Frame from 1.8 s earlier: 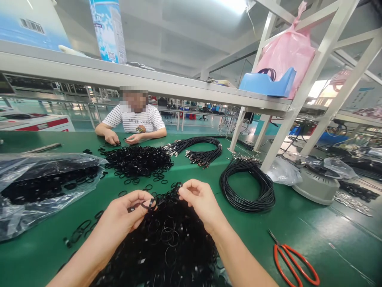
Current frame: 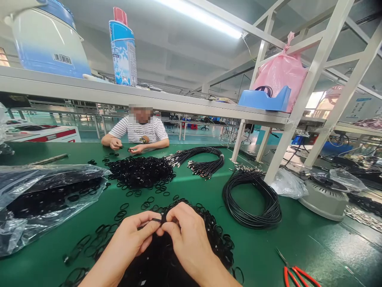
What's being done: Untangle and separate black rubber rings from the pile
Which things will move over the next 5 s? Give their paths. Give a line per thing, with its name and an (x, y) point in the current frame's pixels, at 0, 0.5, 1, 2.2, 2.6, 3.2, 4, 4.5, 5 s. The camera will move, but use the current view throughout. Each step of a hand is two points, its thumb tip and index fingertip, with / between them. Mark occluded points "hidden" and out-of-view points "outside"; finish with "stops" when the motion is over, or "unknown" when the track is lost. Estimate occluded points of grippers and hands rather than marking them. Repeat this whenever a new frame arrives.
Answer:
small bunch of black rubber rings: (160, 221) (154, 218) (155, 220) (156, 237) (145, 233) (154, 228) (156, 228) (151, 221) (159, 234)
left hand: (164, 219)/(164, 226) (160, 215)/(162, 221) (159, 220)/(165, 216) (163, 230)/(167, 227) (147, 208)/(157, 205) (163, 209)/(169, 214) (159, 226)/(166, 213) (158, 209)/(163, 199) (170, 225)/(177, 211)
right hand: (169, 225)/(168, 230) (179, 214)/(177, 218) (162, 226)/(161, 225) (173, 222)/(165, 226) (149, 243)/(146, 236) (171, 217)/(167, 216) (186, 211)/(173, 215) (165, 220)/(158, 220) (174, 221)/(164, 223)

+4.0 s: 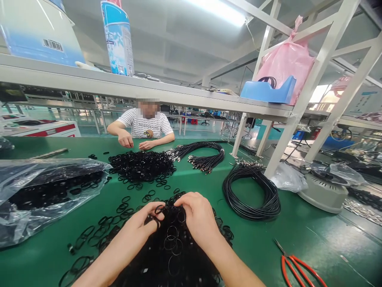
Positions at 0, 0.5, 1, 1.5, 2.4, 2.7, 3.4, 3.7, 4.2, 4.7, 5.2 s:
small bunch of black rubber rings: (156, 218) (151, 212) (159, 224) (148, 212) (155, 214) (158, 212) (162, 217) (151, 209) (157, 214) (160, 216) (161, 217)
black rubber ring: hidden hidden hidden hidden hidden hidden hidden (183, 206) (171, 220) (174, 219) (172, 221)
left hand: (159, 217)/(166, 205) (158, 201)/(163, 191) (170, 216)/(177, 203) (161, 201)/(157, 209) (165, 203)/(163, 213) (167, 205)/(166, 206) (169, 214)/(168, 217) (162, 201)/(155, 214) (167, 205)/(168, 213) (166, 212)/(167, 216) (166, 214)/(167, 215)
right hand: (186, 202)/(173, 207) (165, 211)/(158, 211) (174, 212)/(164, 214) (177, 210)/(169, 203) (177, 203)/(176, 202) (177, 206)/(174, 201) (172, 213)/(169, 216) (181, 200)/(178, 200) (173, 217)/(163, 216) (169, 217)/(165, 218) (173, 219)/(166, 218)

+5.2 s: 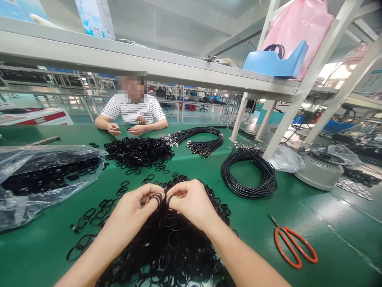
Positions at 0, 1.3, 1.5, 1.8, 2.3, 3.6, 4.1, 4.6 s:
small bunch of black rubber rings: (158, 199) (152, 195) (155, 198) (150, 192) (155, 197) (134, 183) (142, 190) (141, 189)
black rubber ring: (169, 203) (178, 194) (175, 196) (181, 190) (165, 203) hidden hidden hidden
left hand: (162, 196)/(164, 197) (157, 192)/(163, 188) (163, 194)/(167, 188) (157, 189)/(158, 193) (160, 193)/(166, 193) (135, 173)/(155, 168) (146, 179)/(160, 174) (146, 181)/(159, 174)
right hand: (170, 201)/(162, 200) (178, 192)/(173, 194) (172, 195)/(169, 198) (180, 187)/(176, 188) (161, 201)/(161, 202) (176, 194)/(163, 198) (166, 201)/(164, 206) (149, 219)/(150, 218)

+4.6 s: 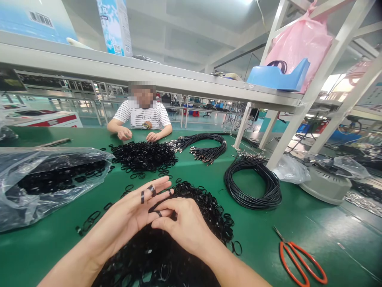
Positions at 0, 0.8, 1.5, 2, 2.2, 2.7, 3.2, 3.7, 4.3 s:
small bunch of black rubber rings: (149, 194) (150, 197) (162, 204) (159, 205) stops
left hand: (154, 186)/(166, 179) (157, 192)/(167, 184) (167, 202)/(173, 190) (158, 203)/(166, 199) (156, 204)/(164, 202) unknown
right hand: (154, 224)/(156, 223) (185, 188)/(180, 191) (175, 198)/(171, 197) (168, 199)/(167, 204) (170, 200)/(169, 205) (176, 197)/(173, 197) (176, 197)/(174, 193) (172, 205)/(170, 197) (165, 208)/(167, 201)

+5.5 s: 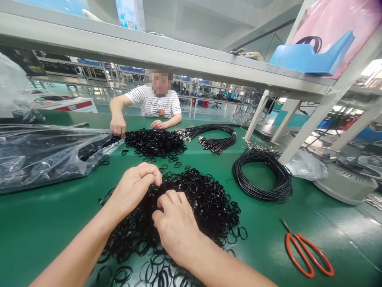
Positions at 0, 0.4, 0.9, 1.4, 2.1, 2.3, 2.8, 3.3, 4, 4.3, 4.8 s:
black rubber ring: hidden (175, 183) (177, 179) (177, 180) (176, 185) (176, 185) (176, 184) (176, 184) (169, 179) (161, 173) (171, 179)
left hand: (156, 176)/(159, 186) (170, 181)/(173, 180) (178, 179)/(176, 176) (178, 179)/(172, 174) (176, 183)/(174, 173) (175, 185)/(175, 175) (175, 184)/(171, 179) (176, 182)/(175, 174) (168, 179)/(165, 179) (160, 175)/(158, 176) (171, 181)/(171, 182)
right hand: (154, 221)/(158, 221) (178, 186)/(177, 185) (177, 185)/(175, 184) (181, 182)/(175, 183) (182, 188)/(176, 194) (183, 188)/(177, 194) (183, 187)/(177, 192) (183, 187)/(178, 190) (183, 185)/(180, 187) (193, 176)/(192, 179) (195, 182)/(190, 185)

